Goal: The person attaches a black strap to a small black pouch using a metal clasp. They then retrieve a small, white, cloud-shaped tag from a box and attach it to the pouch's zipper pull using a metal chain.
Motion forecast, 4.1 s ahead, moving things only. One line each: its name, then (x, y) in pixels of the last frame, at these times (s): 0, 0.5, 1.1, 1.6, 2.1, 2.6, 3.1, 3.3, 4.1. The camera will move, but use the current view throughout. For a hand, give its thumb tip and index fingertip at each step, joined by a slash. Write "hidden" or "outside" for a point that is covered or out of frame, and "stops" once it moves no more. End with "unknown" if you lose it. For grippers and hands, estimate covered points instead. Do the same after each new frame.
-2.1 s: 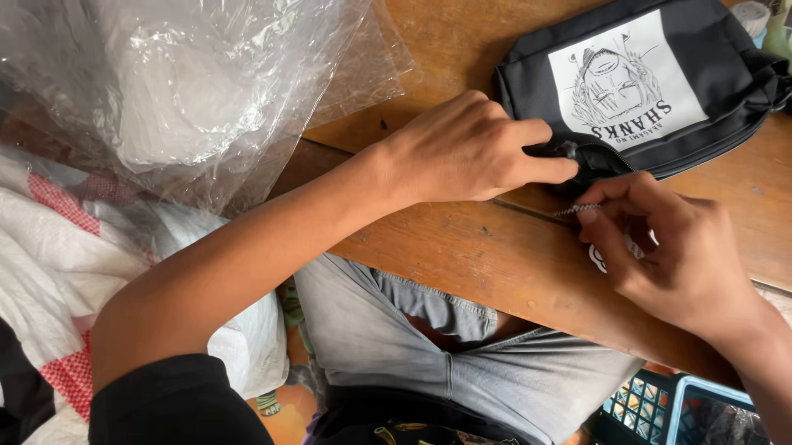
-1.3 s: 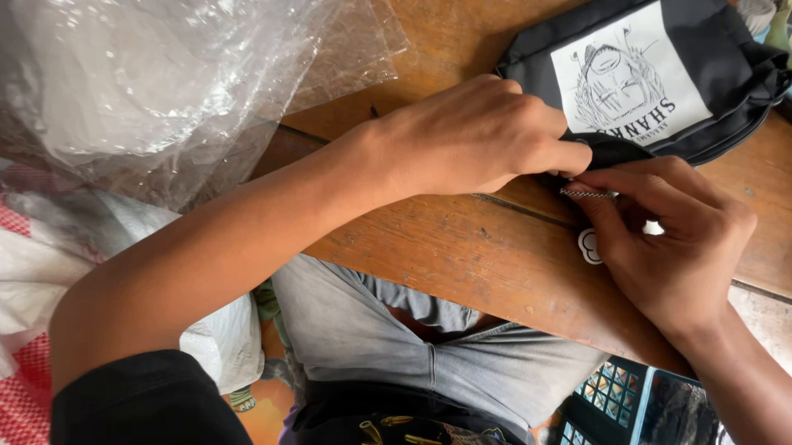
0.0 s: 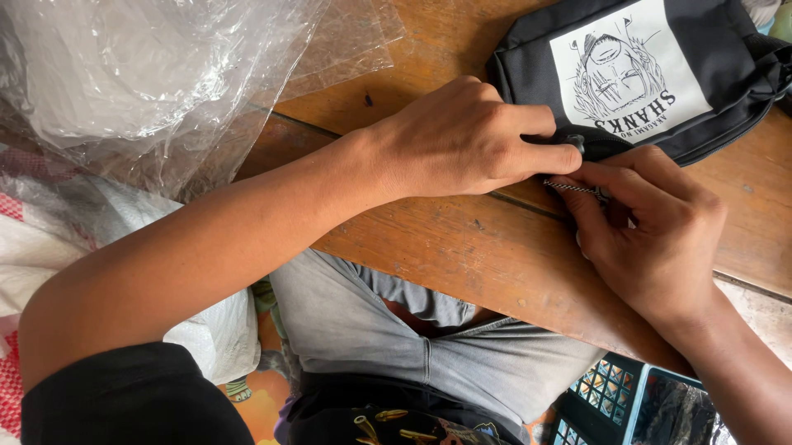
black pouch with white print: (639, 77) (641, 73) (653, 78) (656, 83) (657, 80) (672, 75) (678, 71) (669, 78) (622, 73)
white crossbones tag with cord: (606, 216) (611, 190) (612, 193) (612, 195) (598, 221) (601, 225) (601, 218) (594, 221) (563, 210)
left hand: (541, 149)/(555, 157) (551, 138)/(544, 159) (558, 148)/(571, 154) (563, 155)/(576, 162) (563, 148)/(561, 152) (537, 158)/(542, 157) (540, 153)/(546, 156) (541, 157)/(545, 158) (538, 145)/(535, 139)
right hand: (565, 177)/(570, 171) (580, 168)/(582, 172) (582, 168)/(583, 168) (584, 177)/(583, 173) (571, 172)/(575, 167) (561, 211)/(579, 178) (584, 190)/(624, 126) (553, 195)/(613, 180) (558, 177)/(559, 171)

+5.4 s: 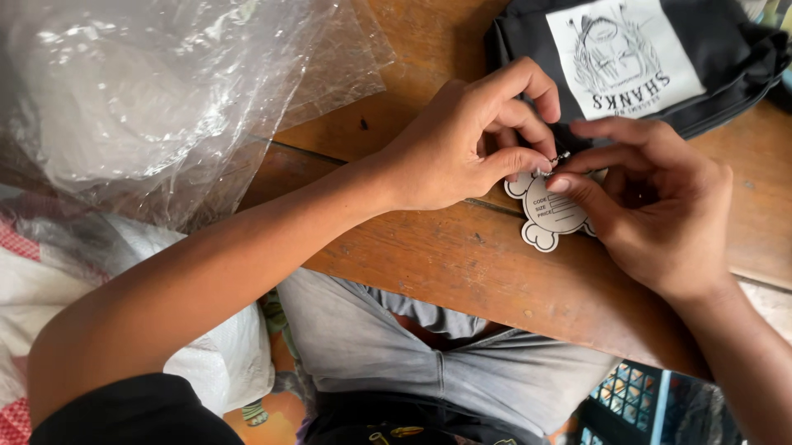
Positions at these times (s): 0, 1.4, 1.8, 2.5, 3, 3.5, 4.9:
white crossbones tag with cord: (556, 201) (551, 201) (550, 199) (548, 200) (547, 205) (555, 211) (568, 212)
left hand: (546, 162)/(541, 124) (553, 155)/(549, 166) (557, 149)/(551, 165) (562, 154)/(563, 175) (572, 175)/(574, 174) (565, 174)/(575, 174) (573, 176)/(569, 168)
right hand: (554, 174)/(581, 133) (585, 170)/(555, 181) (564, 163)/(576, 137) (551, 175)/(587, 143) (571, 180)/(589, 159) (567, 174)/(564, 169) (596, 164)/(599, 164)

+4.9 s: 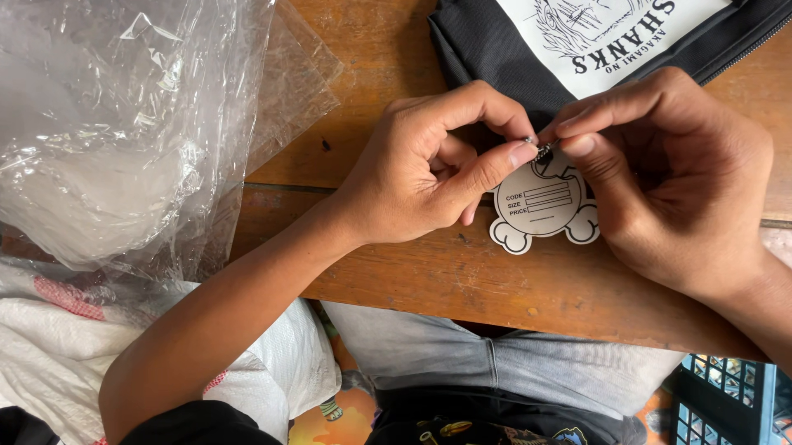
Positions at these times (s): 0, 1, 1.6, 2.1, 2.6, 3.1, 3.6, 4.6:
left hand: (525, 157)/(522, 148) (526, 148)/(526, 137) (514, 134)/(531, 119) (523, 151)/(496, 115) (516, 157)/(483, 128) (535, 152)/(532, 153) (523, 147)/(520, 150) (526, 145)/(527, 150)
right hand: (566, 130)/(572, 129) (549, 124)/(551, 129) (558, 119)/(544, 130) (559, 139)/(569, 122) (544, 153)/(543, 161) (564, 129)/(558, 146) (547, 137)/(566, 140) (543, 142)/(551, 128)

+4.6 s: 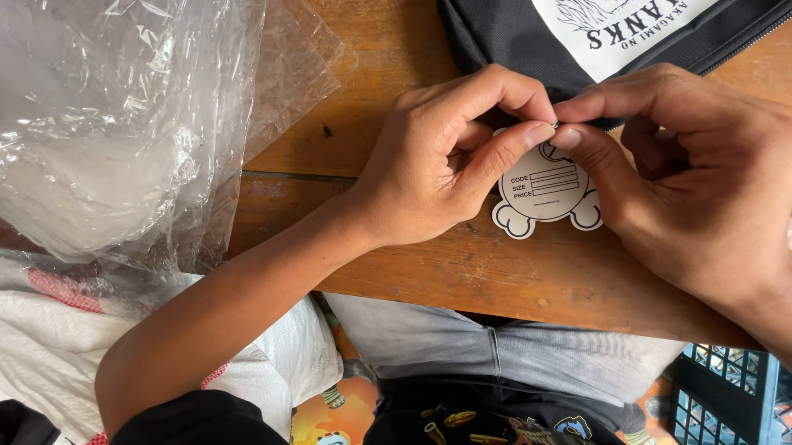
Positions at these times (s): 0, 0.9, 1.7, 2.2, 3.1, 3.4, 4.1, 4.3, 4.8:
white crossbones tag with cord: (543, 180) (549, 190) (530, 195) (531, 194) (530, 194) (530, 193) (526, 192) stops
left hand: (542, 127)/(542, 132) (551, 134)/(549, 139) (534, 137)/(565, 117) (530, 138)/(563, 112) (531, 138)/(551, 123) (533, 132)/(531, 133) (545, 131)/(565, 116) (539, 137)/(557, 122) (531, 116)/(544, 115)
right hand: (556, 125)/(565, 110) (582, 124)/(582, 129) (579, 123)/(572, 139) (574, 122)/(575, 134) (560, 127)/(559, 130) (554, 127)/(547, 119) (548, 126)/(554, 125) (541, 129)/(553, 131) (541, 129)/(557, 129)

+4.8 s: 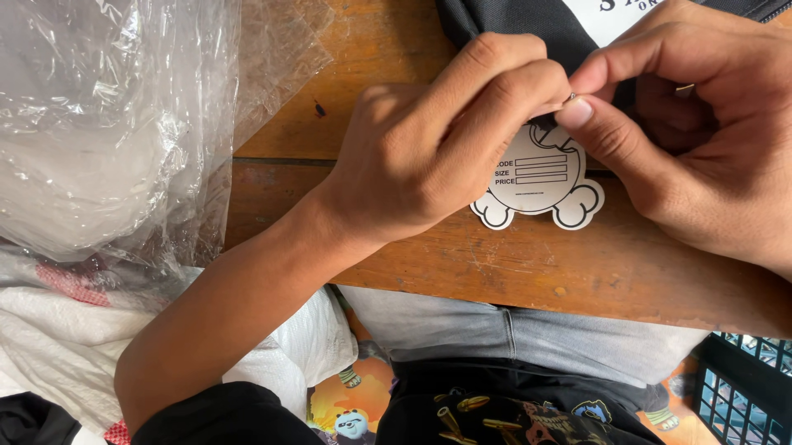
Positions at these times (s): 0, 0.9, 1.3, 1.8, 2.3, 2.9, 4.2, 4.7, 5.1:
black pouch with white print: (616, 10) (616, 10) (616, 10) (616, 10) (616, 10) (616, 10) outside outside outside
white crossbones tag with cord: (533, 168) (531, 171) (532, 170) (528, 170) (529, 167) (528, 165) (554, 156) (394, 32) outside
left hand: (540, 79)/(557, 77) (483, 63)/(520, 90) (476, 73)/(517, 90) (471, 78)/(502, 95) (511, 69)/(534, 79) (530, 73)/(536, 89) (578, 126)/outside (361, 19)/outside outside
right hand: (555, 95)/(573, 94) (564, 95)/(580, 92) (577, 96)/(583, 96) (574, 101)/(580, 111) (584, 92)/(596, 100) (540, 114)/(576, 90) outside unknown

